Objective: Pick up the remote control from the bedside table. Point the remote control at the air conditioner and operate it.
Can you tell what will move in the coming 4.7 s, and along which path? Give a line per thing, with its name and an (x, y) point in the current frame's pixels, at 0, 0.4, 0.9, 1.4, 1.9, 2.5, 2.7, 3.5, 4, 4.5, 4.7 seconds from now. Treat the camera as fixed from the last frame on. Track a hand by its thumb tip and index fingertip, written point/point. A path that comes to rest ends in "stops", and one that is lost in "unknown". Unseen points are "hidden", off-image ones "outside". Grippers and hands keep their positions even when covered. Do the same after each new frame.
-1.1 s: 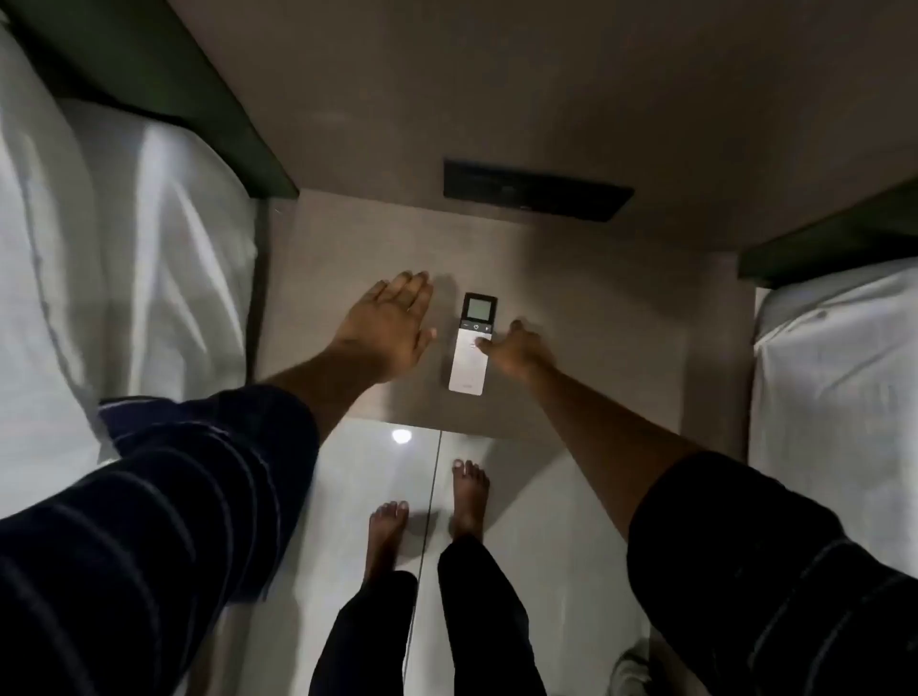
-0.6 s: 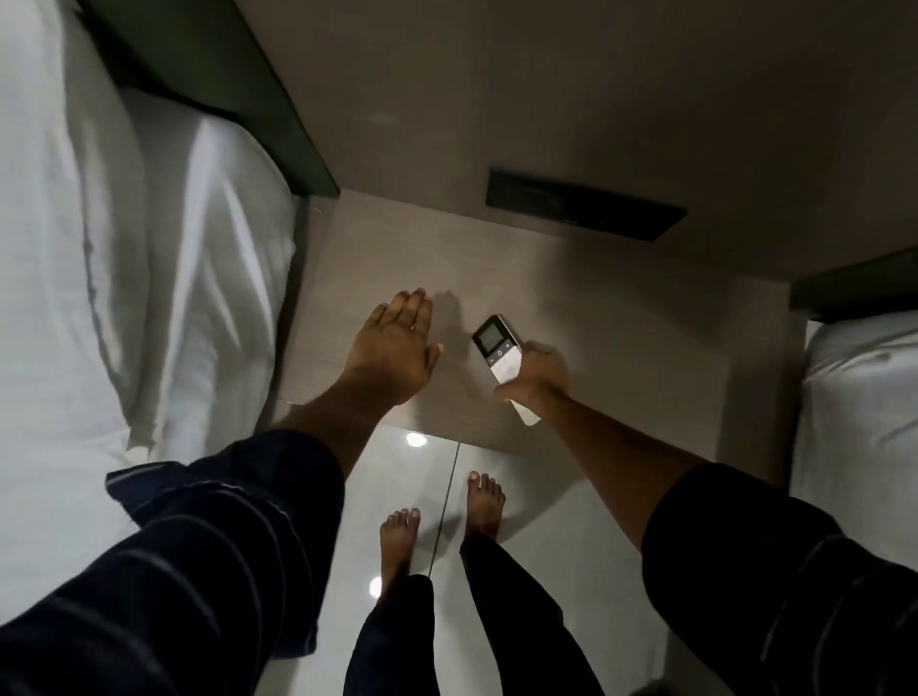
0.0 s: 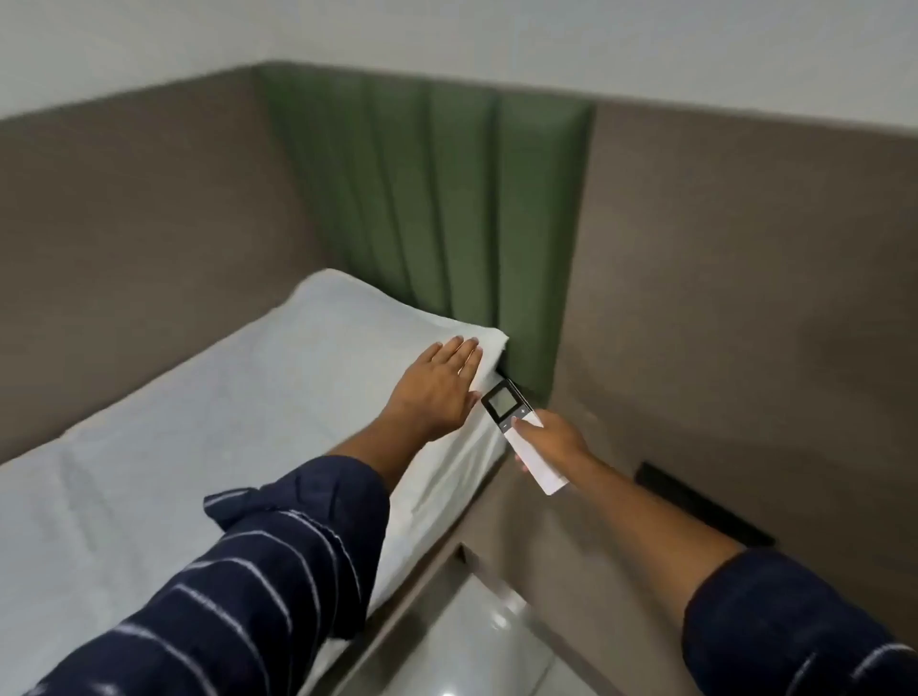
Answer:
white remote control: (524, 436) (74, 416) hidden hidden hidden hidden hidden hidden hidden hidden hidden
left hand: (465, 385)/(465, 336) outside unknown
right hand: (501, 426)/(506, 435) outside unknown

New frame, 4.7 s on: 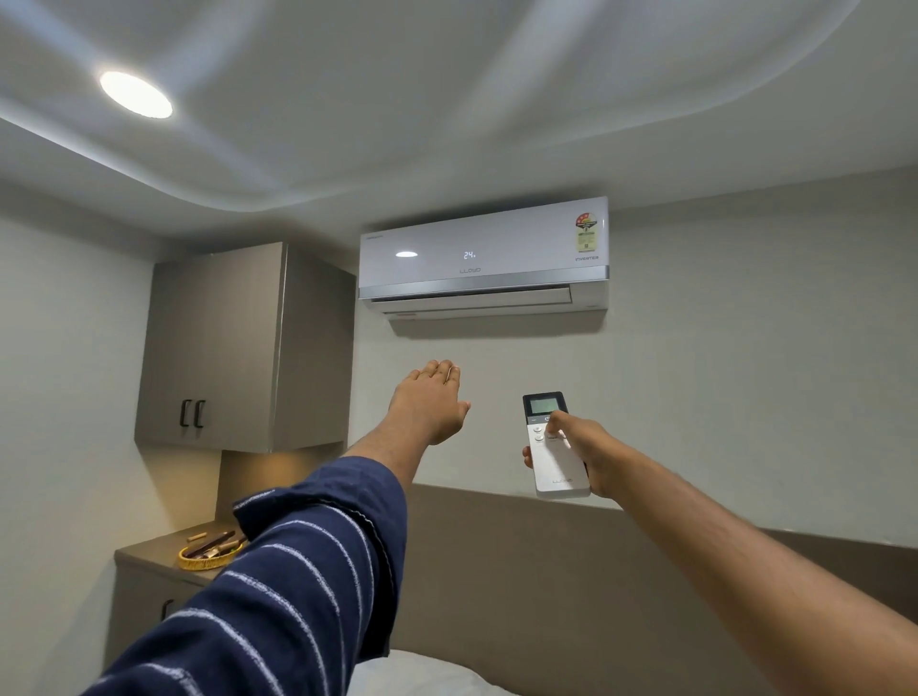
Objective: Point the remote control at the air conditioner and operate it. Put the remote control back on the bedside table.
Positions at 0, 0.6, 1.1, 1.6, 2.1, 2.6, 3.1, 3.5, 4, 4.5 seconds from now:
white remote control: (554, 443) (563, 439) (563, 413) (558, 397) (550, 393) (550, 399) (553, 412) (626, 495) outside hidden
left hand: (464, 397)/(453, 360) (467, 393)/(455, 354) (472, 353)/(460, 313) (472, 335)/(460, 295) (478, 338)/(467, 298) (478, 345)/(467, 306) (481, 363)/(470, 325) (563, 457)/(551, 415) outside unknown
right hand: (551, 438)/(538, 437) (561, 434)/(546, 433) (561, 406)/(547, 407) (555, 392)/(541, 393) (547, 386)/(534, 391) (546, 394)/(534, 394) (551, 408)/(540, 408) (630, 495)/(619, 497) outside unknown

